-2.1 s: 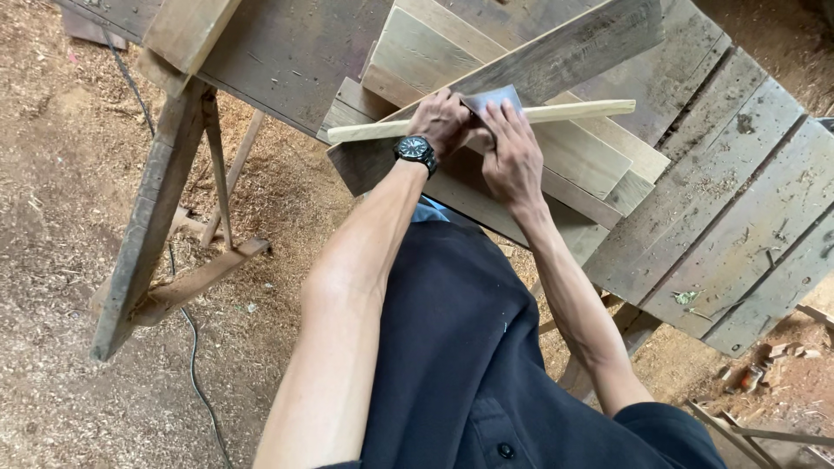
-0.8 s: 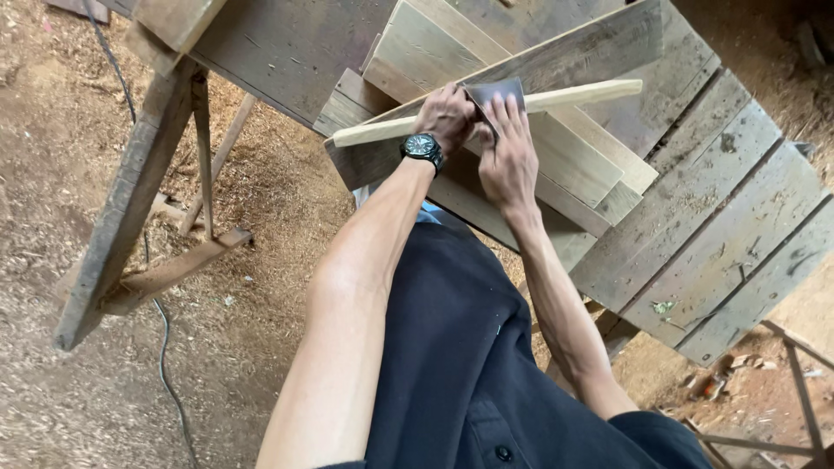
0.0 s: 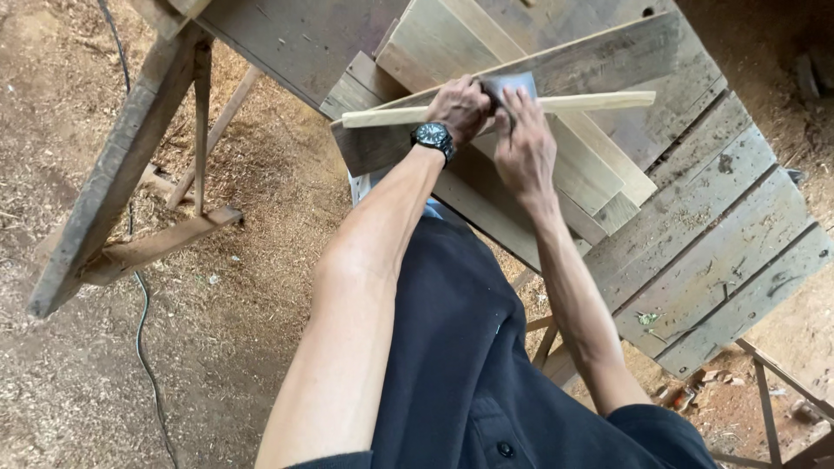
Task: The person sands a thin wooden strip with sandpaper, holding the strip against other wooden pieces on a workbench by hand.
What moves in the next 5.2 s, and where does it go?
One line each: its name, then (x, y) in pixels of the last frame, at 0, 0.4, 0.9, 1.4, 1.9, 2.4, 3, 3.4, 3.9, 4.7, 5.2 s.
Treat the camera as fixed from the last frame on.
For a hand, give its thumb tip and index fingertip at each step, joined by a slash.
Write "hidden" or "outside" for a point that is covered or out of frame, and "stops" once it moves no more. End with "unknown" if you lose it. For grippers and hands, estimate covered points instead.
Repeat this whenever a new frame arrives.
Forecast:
folded sandpaper sheet: (509, 92) (507, 94) (508, 90) (506, 91) (508, 102) (507, 95) (509, 106) (513, 102) (526, 88) (519, 90) (537, 85)
left hand: (488, 114)/(477, 105) (489, 116)/(475, 110) (468, 122)/(465, 112) (472, 125)/(458, 111) (473, 128)/(463, 108) (473, 127)/(460, 112) (474, 115)/(465, 106) (480, 126)/(467, 105) stops
right hand: (498, 114)/(505, 90) (499, 115)/(505, 93) (493, 99)/(499, 80) (491, 91)/(500, 76) (500, 127)/(500, 105) (496, 112)/(502, 92) (498, 131)/(502, 111) (499, 123)/(505, 104) (511, 87)/(521, 81) (509, 102)/(510, 88) (517, 96)/(525, 77)

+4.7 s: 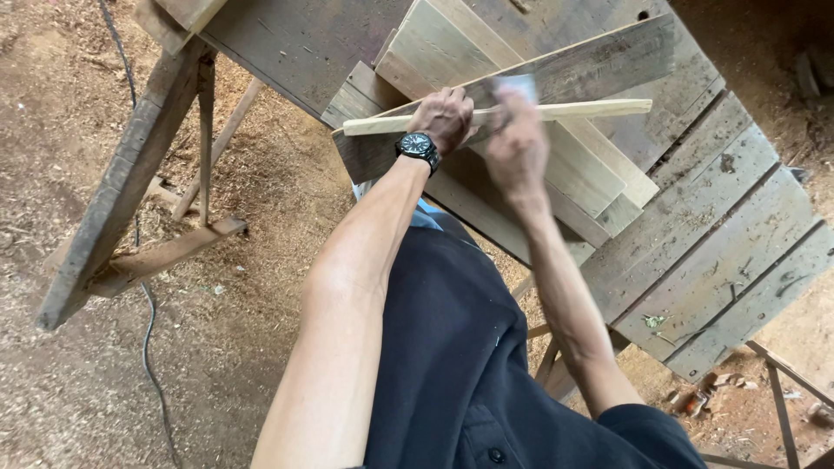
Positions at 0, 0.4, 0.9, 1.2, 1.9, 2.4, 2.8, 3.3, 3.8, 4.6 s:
folded sandpaper sheet: (516, 94) (534, 89) (508, 109) (508, 111) (499, 110) (488, 110) (497, 104) (490, 107) (523, 96) (482, 105)
right hand: (506, 105)/(508, 92) (515, 100)/(523, 81) (496, 114)/(496, 109) (501, 122)/(503, 111) (500, 109)/(502, 119) (482, 110)/(498, 129) (507, 107)/(508, 119) (491, 110)/(503, 126) (525, 90)/(515, 96) (487, 101)/(497, 122)

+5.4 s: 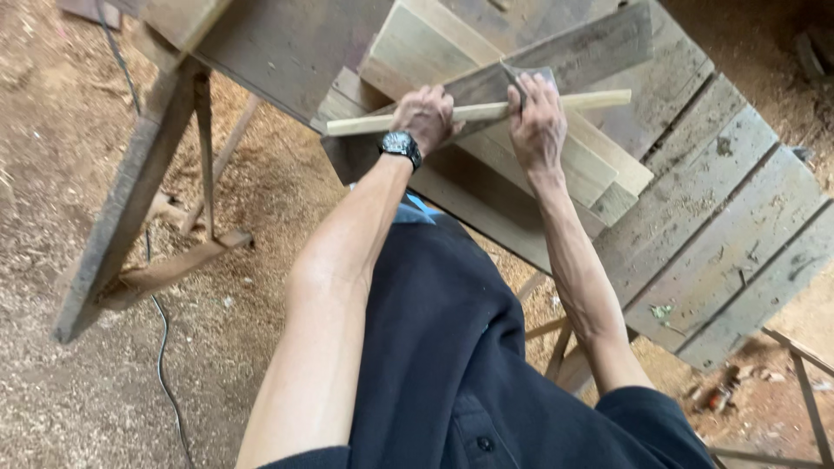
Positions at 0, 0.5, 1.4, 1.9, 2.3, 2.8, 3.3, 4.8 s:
thin pale wooden strip: (480, 112) (479, 107) (481, 103) (484, 101) (484, 103) (490, 102) (485, 107) (494, 124)
folded sandpaper sheet: (530, 83) (502, 98) (484, 83) (486, 83) (487, 81) (497, 73) (494, 88) (594, 147)
left hand: (461, 121)/(443, 111) (462, 122)/(448, 106) (464, 114)/(448, 98) (466, 112)/(449, 99) (465, 116)/(450, 103) (470, 116)/(453, 103) (472, 116)/(454, 105) (483, 124)/(478, 119)
right hand: (512, 92)/(521, 80) (482, 124)/(489, 102) (469, 111)/(474, 86) (473, 107)/(476, 87) (473, 103)/(476, 80) (482, 101)/(488, 76) (487, 113)/(492, 89) (634, 144)/(614, 148)

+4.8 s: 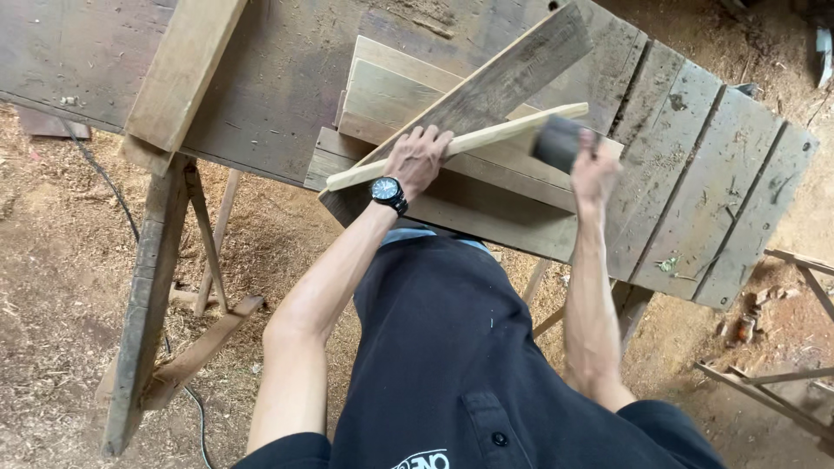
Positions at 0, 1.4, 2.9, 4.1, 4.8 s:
thin pale wooden strip: (459, 143) (413, 157) (399, 152) stops
folded sandpaper sheet: (560, 143) (468, 130) (443, 115) (435, 121) (433, 120)
left hand: (449, 145)/(443, 141) (437, 158)/(424, 149) (420, 144)/(411, 137) (428, 145)/(409, 138) (429, 143)/(409, 138)
right hand: (595, 133)/(579, 140) (457, 157)/(452, 130) (437, 140)/(431, 116) (426, 146)/(427, 122) (427, 137)/(433, 118)

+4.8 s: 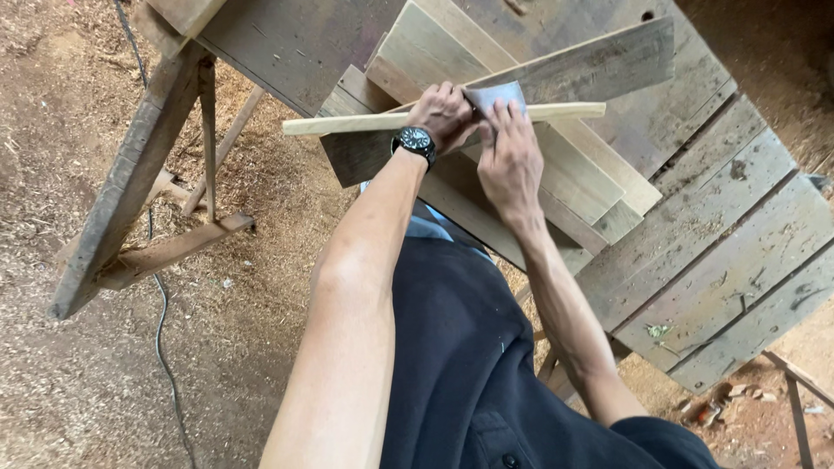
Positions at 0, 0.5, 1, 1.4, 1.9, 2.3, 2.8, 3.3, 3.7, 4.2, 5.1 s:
left hand: (477, 124)/(458, 112) (470, 119)/(465, 100) (474, 122)/(460, 110) (478, 119)/(463, 111) (473, 114)/(461, 97) (480, 124)/(458, 111) (476, 115)/(462, 104) (478, 116)/(470, 112) stops
right hand: (485, 120)/(496, 100) (483, 108)/(495, 90) (483, 121)/(495, 102) (486, 105)/(497, 87) (488, 109)/(499, 91) (487, 121)/(498, 100) (489, 95)/(504, 82) (489, 108)/(504, 89) (486, 121)/(498, 102) (496, 127)/(506, 105) (491, 111)/(504, 92)

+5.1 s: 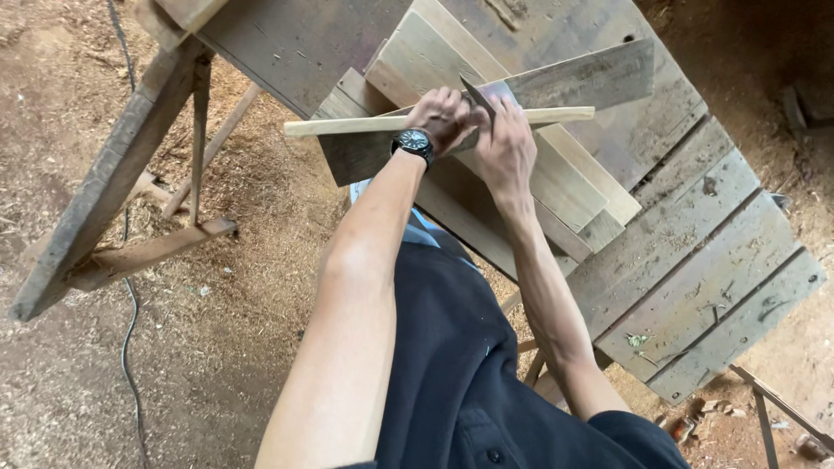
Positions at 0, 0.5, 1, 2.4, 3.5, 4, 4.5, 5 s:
right hand: (482, 117)/(493, 100) (482, 115)/(494, 96) (485, 124)/(494, 104) (491, 131)/(495, 108) (489, 100)/(499, 102) (487, 125)/(498, 103) (488, 113)/(502, 95) (495, 137)/(502, 113)

